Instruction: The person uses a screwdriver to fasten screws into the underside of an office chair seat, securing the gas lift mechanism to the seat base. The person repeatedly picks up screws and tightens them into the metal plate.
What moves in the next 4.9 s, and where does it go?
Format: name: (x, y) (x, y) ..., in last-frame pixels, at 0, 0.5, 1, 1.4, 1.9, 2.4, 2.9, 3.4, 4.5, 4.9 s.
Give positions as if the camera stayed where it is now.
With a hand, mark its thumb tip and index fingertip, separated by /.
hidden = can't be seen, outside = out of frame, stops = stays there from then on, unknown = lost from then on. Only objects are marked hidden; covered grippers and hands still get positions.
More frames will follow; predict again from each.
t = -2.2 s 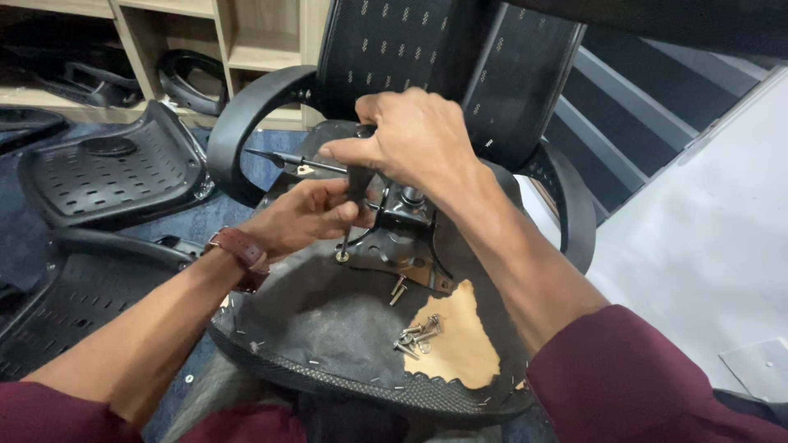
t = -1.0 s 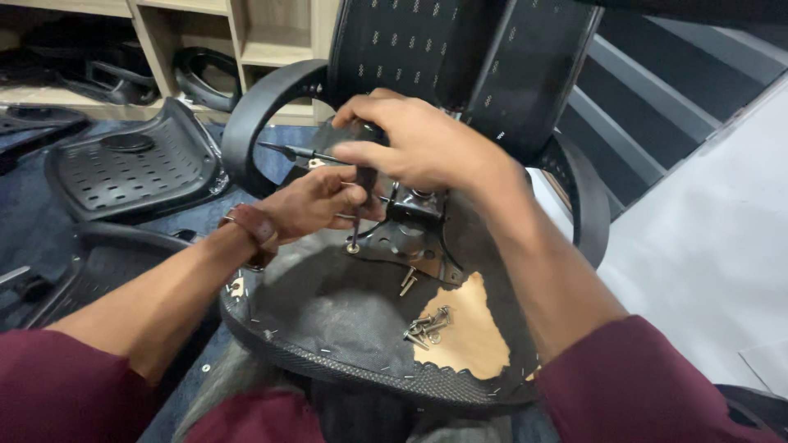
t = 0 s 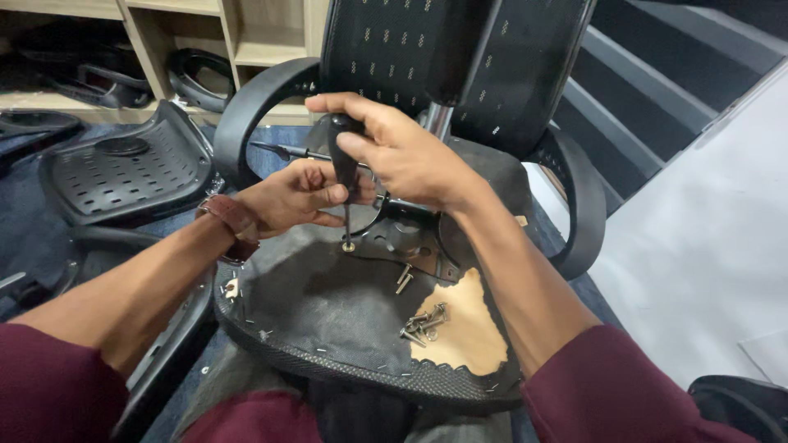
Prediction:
black-handled screwdriver: (346, 176) (363, 177) (359, 177) (358, 179) (350, 181) (354, 179) (362, 186) (357, 191) (426, 212) (422, 235)
left hand: (346, 192)/(362, 191) (372, 201)/(380, 196) (355, 185)/(377, 187) (368, 203)/(379, 196) (348, 199)/(369, 192) (353, 201)/(373, 191) (350, 198)/(368, 200) (340, 240)/(347, 225) (356, 250)/(361, 219) (354, 237)/(364, 215)
right hand: (337, 143)/(305, 107) (332, 143)/(381, 116) (359, 139)/(347, 104) (334, 143)/(380, 119) (343, 144)/(327, 110) (330, 145)/(358, 105) (318, 153)/(339, 134) (370, 210)/(355, 171) (440, 211)/(450, 194) (448, 249)/(455, 229)

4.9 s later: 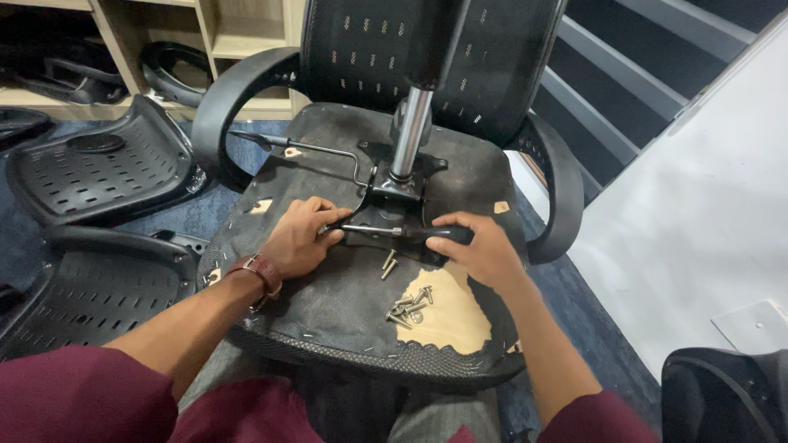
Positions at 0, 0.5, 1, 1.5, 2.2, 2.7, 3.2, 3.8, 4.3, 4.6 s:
black-handled screwdriver: (406, 233) (408, 240) (412, 239) (405, 236) (394, 236) (393, 238) (392, 245) (397, 238) stops
black office chair: (378, 246) (380, 244) (386, 239) (385, 235) (380, 229) (381, 229) stops
gas lift mechanism with metal plate: (396, 193) (405, 193) (418, 189) (425, 188) (421, 189) (424, 189) (424, 192) (419, 195) stops
left hand: (339, 236)/(348, 214) (339, 235)/(351, 213) (342, 230)/(355, 210) (334, 224)/(350, 203) (320, 214)/(322, 196) (322, 213)/(325, 195) (338, 236)/(332, 199) (351, 242)/(329, 202) stops
right hand: (431, 246)/(438, 226) (429, 255)/(438, 241) (430, 256)/(439, 242) (420, 251)/(431, 240) (408, 246)/(418, 248) (406, 252)/(414, 255) (404, 272)/(425, 254) (413, 254)/(427, 242) stops

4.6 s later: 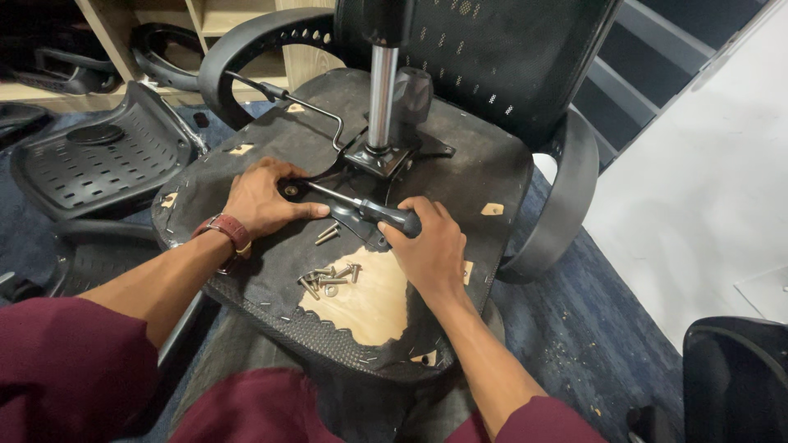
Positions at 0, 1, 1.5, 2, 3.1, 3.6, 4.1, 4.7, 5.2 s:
black-handled screwdriver: (367, 207) (393, 184) (376, 203) (372, 203) (376, 200) stops
left hand: (324, 215)/(302, 178) (325, 216)/(304, 178) (321, 209)/(303, 176) (318, 204)/(304, 175) (316, 200)/(295, 170) (326, 235)/(320, 235) (328, 305)/(354, 278) (337, 291)/(334, 274) (339, 269)/(336, 260)
right hand: (384, 225)/(403, 209) (401, 210)/(415, 206) (392, 232)/(404, 213) (386, 234)/(407, 206) (388, 228)/(402, 212) stops

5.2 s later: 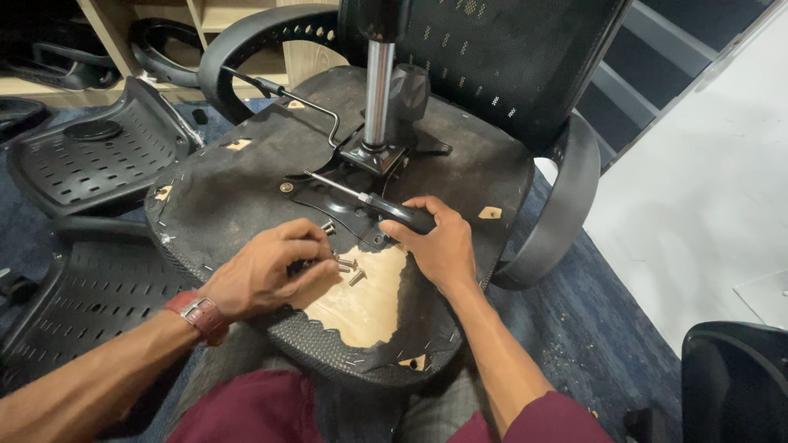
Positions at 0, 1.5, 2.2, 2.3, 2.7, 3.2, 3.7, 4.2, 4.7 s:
small metal washer: hidden (361, 225) (365, 232) (366, 231) (374, 238) stops
left hand: (331, 272)/(328, 262) (337, 228)/(354, 219) (361, 230)/(367, 223) (362, 232)/(369, 223) (362, 235)/(369, 229) (365, 238)/(375, 229) (371, 246)/(376, 227) (371, 245)/(378, 229) (370, 231)/(377, 215)
right hand: (385, 226)/(400, 213) (394, 217)/(413, 203) stops

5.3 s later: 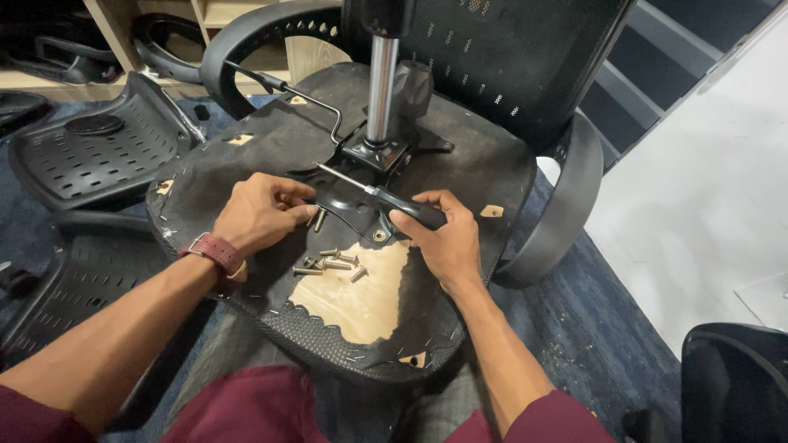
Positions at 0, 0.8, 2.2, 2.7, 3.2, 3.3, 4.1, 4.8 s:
black-handled screwdriver: (382, 194) (380, 196) (384, 192) (386, 186) (437, 143) (459, 159) (431, 162) (410, 152)
silver screw: (313, 215) (327, 190) (378, 222) stops
left hand: (310, 211)/(308, 195) (328, 195)/(330, 180) (378, 226)/(379, 211) (376, 236)/(382, 223) (377, 234)/(358, 207) (380, 236)/(362, 212) (379, 240)/(381, 222) (378, 238)/(375, 212)
right hand: (393, 214)/(412, 201) (392, 214)/(408, 206) (396, 211)/(411, 205) (400, 211)/(417, 194) (476, 153)/(509, 134) (484, 140)/(508, 130) (436, 145)/(472, 77) (402, 114)/(419, 37)

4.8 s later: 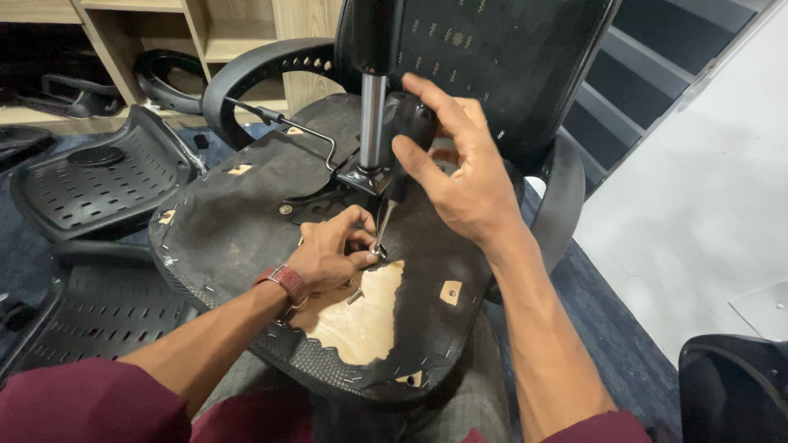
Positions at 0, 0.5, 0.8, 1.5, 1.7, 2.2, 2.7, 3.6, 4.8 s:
black-handled screwdriver: (400, 180) (398, 178) (393, 180) (394, 181) (389, 185) (408, 185) (395, 184) (384, 181) (383, 185)
left hand: (373, 260)/(369, 235) (374, 263)/(377, 231) (373, 257)/(383, 220) (371, 262)/(376, 227) stops
right hand: (392, 146)/(405, 79) (405, 149)/(410, 91) (398, 152)/(402, 90) (401, 146)/(402, 94) (378, 153)/(398, 100) (416, 128)/(428, 106) (409, 134)/(404, 108) (364, 150)/(364, 108) (385, 129)/(376, 101)

